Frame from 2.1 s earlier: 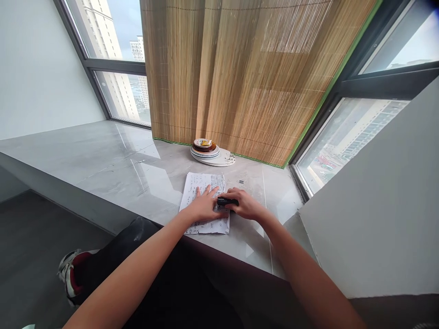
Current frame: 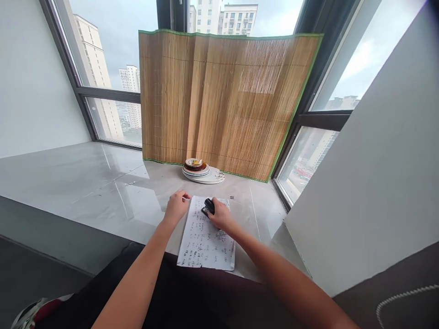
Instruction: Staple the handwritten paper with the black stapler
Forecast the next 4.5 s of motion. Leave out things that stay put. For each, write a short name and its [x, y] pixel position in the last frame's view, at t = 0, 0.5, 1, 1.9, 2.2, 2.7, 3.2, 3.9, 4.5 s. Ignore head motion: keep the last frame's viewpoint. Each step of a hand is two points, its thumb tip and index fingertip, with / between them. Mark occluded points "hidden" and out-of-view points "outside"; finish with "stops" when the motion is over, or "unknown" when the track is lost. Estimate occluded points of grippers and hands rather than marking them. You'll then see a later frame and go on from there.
black stapler: [209, 207] [222, 214] [222, 214] [216, 212] [215, 211] [216, 213] [214, 213] stops
left hand: [183, 202]/[189, 200] [182, 201]/[189, 200] [174, 193]/[178, 194] [201, 224]/[204, 214] stops
right hand: [210, 212]/[211, 208] [218, 201]/[217, 197] [181, 199]/[183, 191] [215, 217]/[216, 211] [218, 215]/[214, 206] [230, 206]/[236, 216] [228, 208]/[235, 213] [230, 204]/[233, 216] [215, 215]/[214, 207]

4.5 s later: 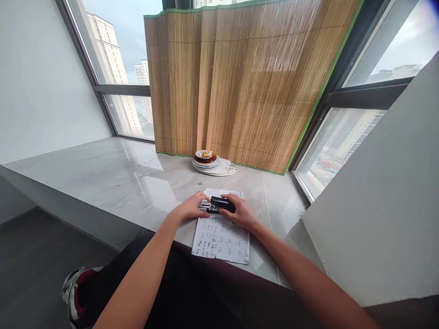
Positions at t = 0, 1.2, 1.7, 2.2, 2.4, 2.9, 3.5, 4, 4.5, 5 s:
left hand: [209, 217]/[211, 205] [195, 185]/[198, 180] [223, 201]/[229, 195] [225, 203]/[235, 200] [226, 205]/[236, 199] [198, 182]/[200, 184] [198, 190]/[201, 193] [206, 187]/[205, 185] [208, 187]/[208, 192] [209, 191]/[210, 191]
right hand: [223, 208]/[222, 200] [227, 206]/[229, 200] [218, 213]/[218, 204] [223, 208]/[220, 208] [222, 209]/[220, 211] [254, 193]/[252, 193] [251, 191]/[247, 194] [230, 200]/[228, 195] [224, 209]/[221, 198] [224, 209]/[221, 199]

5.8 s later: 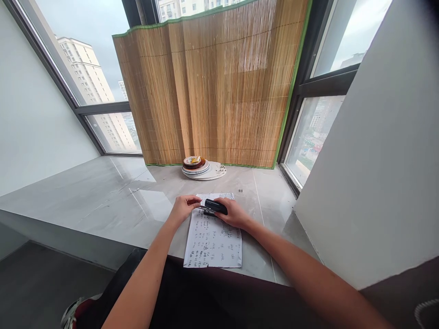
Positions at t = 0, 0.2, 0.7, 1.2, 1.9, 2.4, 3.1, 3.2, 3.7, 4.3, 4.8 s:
black stapler: [215, 207] [216, 207] [216, 207] [216, 208] [216, 208] [216, 207] [215, 207] [216, 207] [221, 202] [216, 215] [217, 217]
left hand: [202, 204]/[202, 202] [202, 204]/[202, 201] [201, 204]/[202, 200] [202, 206]/[203, 199] [203, 202]/[202, 201] [202, 206]/[204, 201] [202, 209]/[206, 201] [201, 209]/[206, 202] [200, 205]/[203, 204] [203, 214]/[207, 208] [194, 210]/[199, 210]
right hand: [216, 214]/[212, 204] [216, 214]/[211, 204] [216, 214]/[211, 205] [216, 214]/[212, 204] [216, 214]/[212, 204] [216, 214]/[211, 204] [216, 214]/[211, 204] [216, 214]/[211, 204] [221, 207]/[219, 199] [214, 219]/[211, 209] [219, 226]/[221, 221]

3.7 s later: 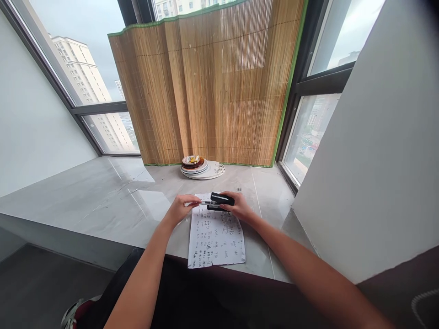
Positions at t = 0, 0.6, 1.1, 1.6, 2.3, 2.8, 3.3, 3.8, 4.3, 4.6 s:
black stapler: [220, 201] [215, 214] [216, 216] [229, 218] [229, 218] [229, 218] [215, 214] [216, 208] stops
small strip of staples: [239, 189] [239, 189] [239, 189] [219, 189] [194, 190] stops
left hand: [199, 204]/[202, 203] [202, 213]/[206, 207] [193, 209]/[198, 209] [181, 196]/[187, 196] [167, 193]/[174, 192] [202, 214]/[204, 202] [202, 221]/[203, 203] [202, 220]/[200, 203] stops
right hand: [220, 205]/[218, 197] [213, 218]/[210, 208] [218, 224]/[220, 219] [226, 199]/[227, 191] [199, 198]/[197, 189] [222, 198]/[217, 192] [215, 222]/[210, 212] [216, 210]/[212, 202] [231, 195]/[238, 205] [232, 197]/[240, 204]

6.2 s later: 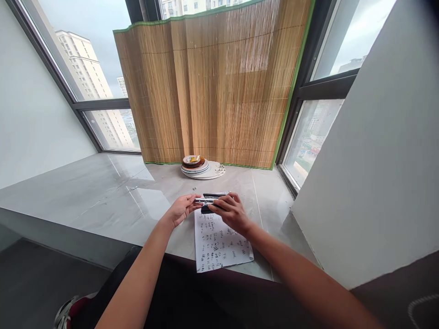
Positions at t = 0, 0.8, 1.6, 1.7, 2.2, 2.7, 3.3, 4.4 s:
black stapler: [215, 202] [221, 199] [217, 207] [216, 210] [220, 211] [220, 211] [220, 211] [215, 207]
left hand: [196, 196]/[201, 197] [194, 194]/[194, 195] [208, 205]/[203, 201] [208, 207]/[204, 202] [191, 188]/[192, 192] [191, 195]/[196, 191] [187, 189]/[190, 194] [198, 197]/[200, 195]
right hand: [217, 207]/[208, 208] [220, 202]/[220, 195] [211, 208]/[209, 200] [209, 211]/[205, 206] [238, 192]/[238, 193] [248, 192]/[242, 189] [240, 189]/[237, 189] [217, 210]/[211, 199]

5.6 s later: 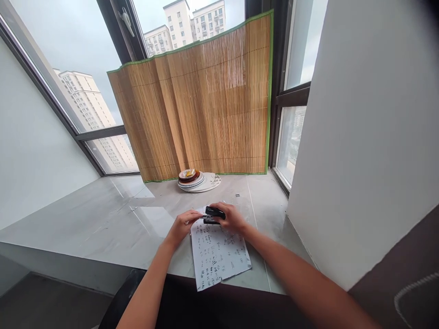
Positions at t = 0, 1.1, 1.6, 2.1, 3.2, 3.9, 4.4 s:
black stapler: [215, 215] [227, 201] [228, 213] [222, 217] [217, 225] [216, 228] [233, 208]
handwritten paper: [219, 248] [206, 239] [198, 231] stops
left hand: [198, 219]/[204, 215] [200, 226]/[200, 217] [210, 230]/[208, 214] [214, 235]/[212, 218] [216, 238]/[213, 225] [215, 237]/[213, 219] [214, 240]/[213, 217]
right hand: [215, 218]/[208, 208] [229, 203]/[225, 194] [231, 215]/[224, 210] [222, 222]/[213, 215] [215, 228]/[205, 227] [216, 232]/[209, 230] [235, 210]/[233, 207]

